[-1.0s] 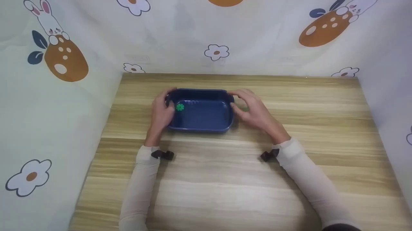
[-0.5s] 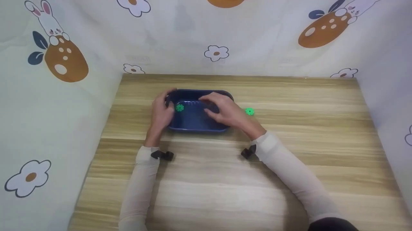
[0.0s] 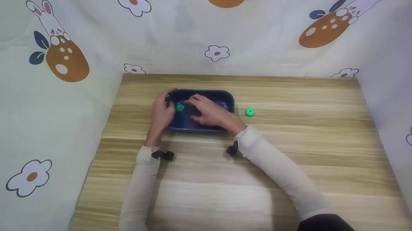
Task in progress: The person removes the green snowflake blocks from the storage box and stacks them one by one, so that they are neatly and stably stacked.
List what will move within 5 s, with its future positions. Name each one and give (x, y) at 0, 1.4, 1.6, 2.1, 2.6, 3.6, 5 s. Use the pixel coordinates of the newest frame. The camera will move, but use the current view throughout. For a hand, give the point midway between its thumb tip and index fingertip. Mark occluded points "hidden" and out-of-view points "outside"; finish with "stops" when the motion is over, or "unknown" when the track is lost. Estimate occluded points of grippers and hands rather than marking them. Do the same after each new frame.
green snowflake block: (180, 108) (187, 114) (187, 115) (192, 117) (195, 119) (201, 110) (235, 112)
right hand: (186, 112) (184, 114) (184, 116) (189, 120) (193, 121) (195, 112) (229, 114)

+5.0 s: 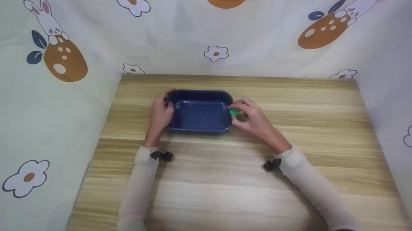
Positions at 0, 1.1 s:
green snowflake block: (234, 112) (249, 111)
right hand: (228, 114) (246, 114)

